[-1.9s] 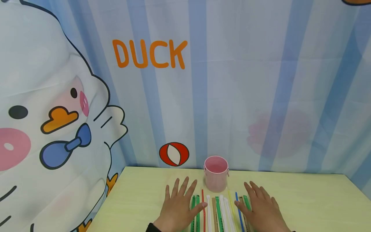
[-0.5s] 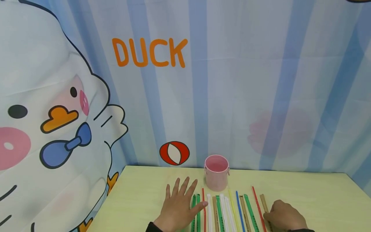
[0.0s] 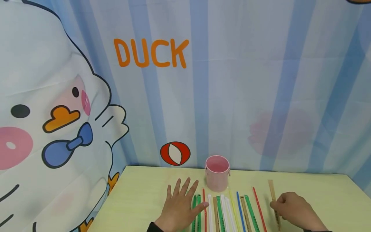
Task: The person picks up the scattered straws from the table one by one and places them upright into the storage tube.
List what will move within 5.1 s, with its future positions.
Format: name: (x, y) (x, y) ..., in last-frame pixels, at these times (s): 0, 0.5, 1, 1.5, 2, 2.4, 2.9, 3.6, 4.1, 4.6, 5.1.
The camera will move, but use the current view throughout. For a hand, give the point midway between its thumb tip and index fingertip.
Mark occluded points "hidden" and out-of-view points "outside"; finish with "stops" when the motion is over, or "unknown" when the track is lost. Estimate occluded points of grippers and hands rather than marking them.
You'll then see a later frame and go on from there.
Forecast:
brown paper-wrapped straw: (275, 204) (268, 193) (256, 156) (247, 145) (236, 153) (232, 156) (233, 160) (232, 164) stops
right hand: (269, 202) (263, 173) (254, 144) (244, 137) (234, 143) (229, 148) (230, 154) (233, 161) (242, 165) (239, 177) (236, 178)

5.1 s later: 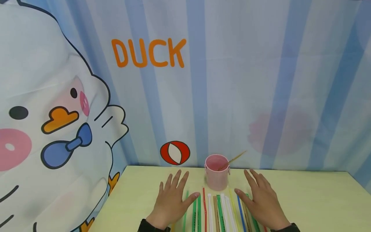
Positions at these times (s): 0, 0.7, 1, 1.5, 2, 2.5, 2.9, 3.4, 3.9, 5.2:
yellow straw in clear wrapper: hidden (176, 211) (176, 211) (178, 208) (178, 203) (187, 189) (191, 163) (194, 150) (197, 158) (197, 156)
left hand: (192, 177) (184, 188) (176, 204) (174, 211) (176, 206) (185, 189) (192, 161) (196, 149) (200, 155) (201, 174)

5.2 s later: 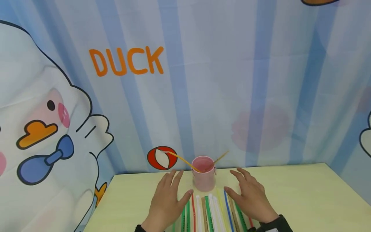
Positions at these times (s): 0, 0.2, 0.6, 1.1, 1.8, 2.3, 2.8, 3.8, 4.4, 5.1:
red straw: (250, 221) (250, 221) (250, 221) (250, 221) (250, 221) (250, 221) (245, 206) (257, 188) (245, 154) (225, 153)
right hand: (224, 174) (224, 174) (223, 173) (223, 174) (224, 174) (241, 195) (245, 202) (253, 178) (241, 151) (222, 151)

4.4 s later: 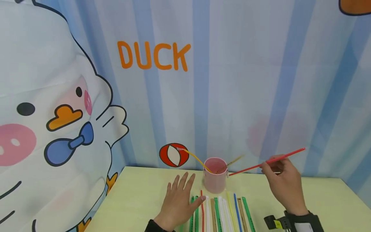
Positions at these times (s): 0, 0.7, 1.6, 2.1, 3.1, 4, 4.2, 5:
red straw: (267, 162) (242, 159) (234, 165) stops
light green straw in clear wrapper: (185, 225) (185, 225) (185, 225) (185, 225) (185, 225) (185, 225) (185, 225) (183, 212)
right hand: (259, 158) (237, 156) (226, 166) (238, 174) (237, 181) (238, 183) stops

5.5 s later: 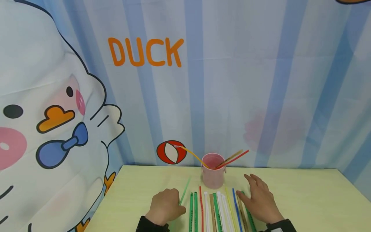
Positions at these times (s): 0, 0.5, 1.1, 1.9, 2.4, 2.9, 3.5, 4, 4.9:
light green straw in clear wrapper: (181, 200) (180, 191) (186, 150) (196, 158) stops
left hand: (180, 203) (178, 189) (188, 149) (199, 158) (201, 162) (200, 169) (196, 176) (194, 177) unknown

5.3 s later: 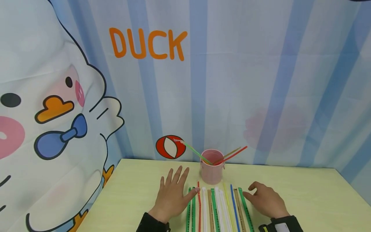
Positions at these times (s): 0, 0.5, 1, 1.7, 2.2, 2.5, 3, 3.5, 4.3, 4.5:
dark green paper-wrapped straw: (247, 211) (247, 210) (248, 210) (260, 196) (254, 170) (256, 160) (240, 157) (230, 157) stops
right hand: (241, 187) (243, 201) (244, 201) (253, 177) (255, 160) (257, 153) (240, 151) (228, 152) (227, 156) (230, 157)

